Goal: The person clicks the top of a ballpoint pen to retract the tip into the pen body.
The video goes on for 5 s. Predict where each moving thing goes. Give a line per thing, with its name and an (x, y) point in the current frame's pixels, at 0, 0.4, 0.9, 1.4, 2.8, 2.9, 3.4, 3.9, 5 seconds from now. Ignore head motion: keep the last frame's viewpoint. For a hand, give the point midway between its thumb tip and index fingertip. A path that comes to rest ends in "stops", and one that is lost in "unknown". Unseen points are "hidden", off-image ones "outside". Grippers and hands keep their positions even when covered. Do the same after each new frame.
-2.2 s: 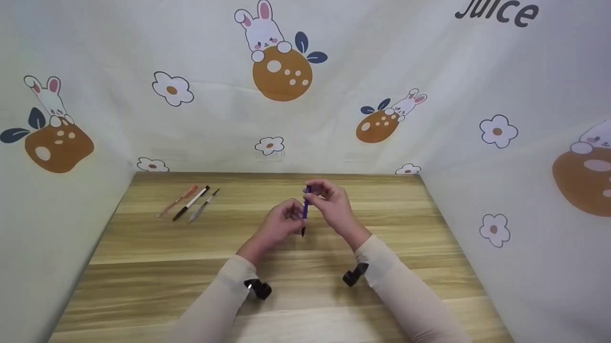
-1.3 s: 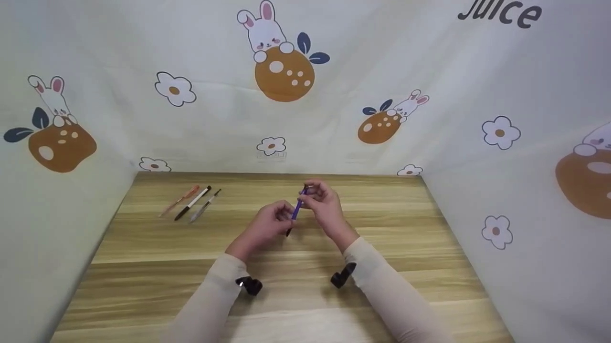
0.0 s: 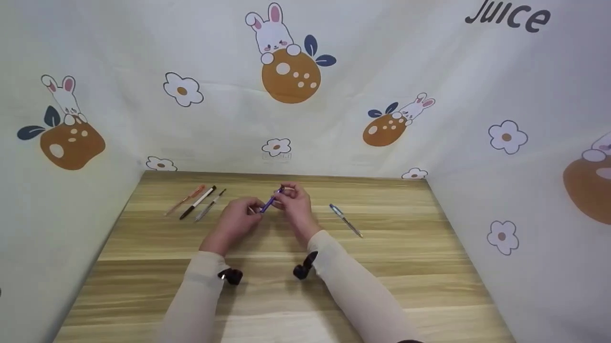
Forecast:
purple ballpoint pen: (266, 205) (257, 206) (251, 207) (244, 205) (220, 207) stops
left hand: (259, 215) (252, 214) (246, 214) (238, 213) (214, 214) (215, 215) (216, 216) (216, 218) (263, 216)
right hand: (273, 192) (265, 192) (261, 194) (261, 194) (269, 201) (269, 202) (269, 203) (269, 205) (313, 211)

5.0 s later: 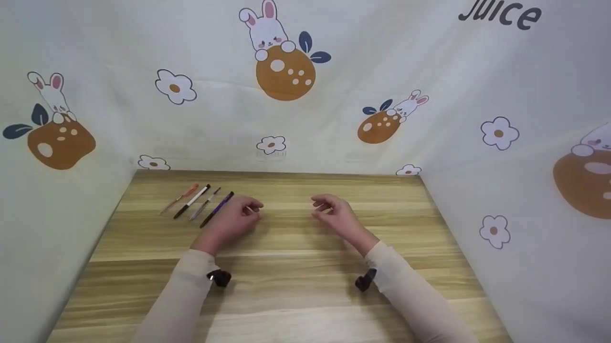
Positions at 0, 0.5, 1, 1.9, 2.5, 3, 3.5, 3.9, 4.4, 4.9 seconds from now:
blue and white ballpoint pen: (341, 217) (341, 217) (341, 217) (341, 217) (341, 217) (341, 217) (338, 218) (333, 215) (323, 215) (312, 218)
left hand: (259, 214) (282, 222) (295, 227) (292, 228) (290, 229) (288, 230) (288, 230) (287, 227) (288, 217) (293, 214)
right hand: (308, 209) (334, 215) (343, 217) (341, 221) (339, 224) (339, 225) (339, 225) (335, 223) (327, 224) (318, 227)

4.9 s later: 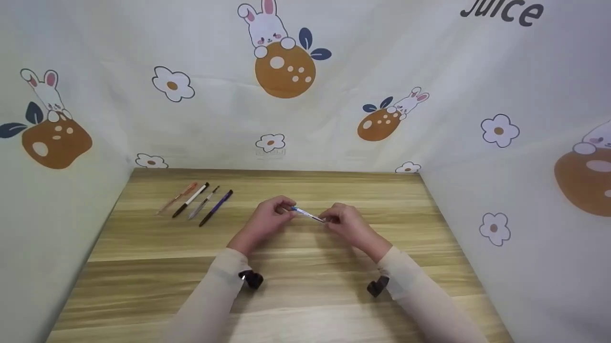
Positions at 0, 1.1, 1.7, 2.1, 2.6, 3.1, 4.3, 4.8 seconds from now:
blue and white ballpoint pen: (312, 216) (304, 217) (301, 219) (302, 215) stops
left hand: (292, 213) (291, 209) (295, 201) (300, 198) (302, 196) (303, 195) (298, 195) (294, 199)
right hand: (318, 225) (308, 229) (300, 232) (297, 229) stops

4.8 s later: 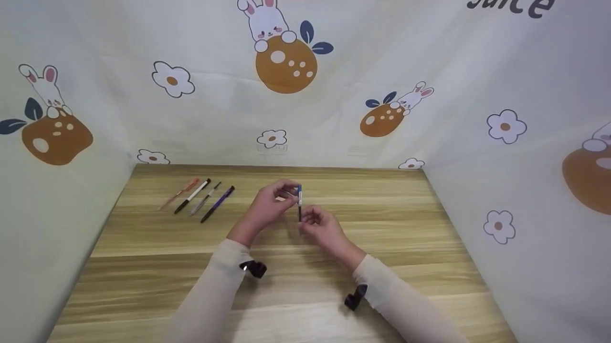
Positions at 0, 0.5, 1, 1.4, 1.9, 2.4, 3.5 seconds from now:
blue and white ballpoint pen: (300, 210) (298, 208) (289, 202) (282, 198) (278, 195) (275, 193) (269, 198)
left hand: (295, 195) (280, 200) (254, 200) (240, 198) (231, 199) (223, 198) (221, 198)
right hand: (295, 225) (295, 221) (289, 213) (284, 208) (281, 203) (277, 200) (269, 203)

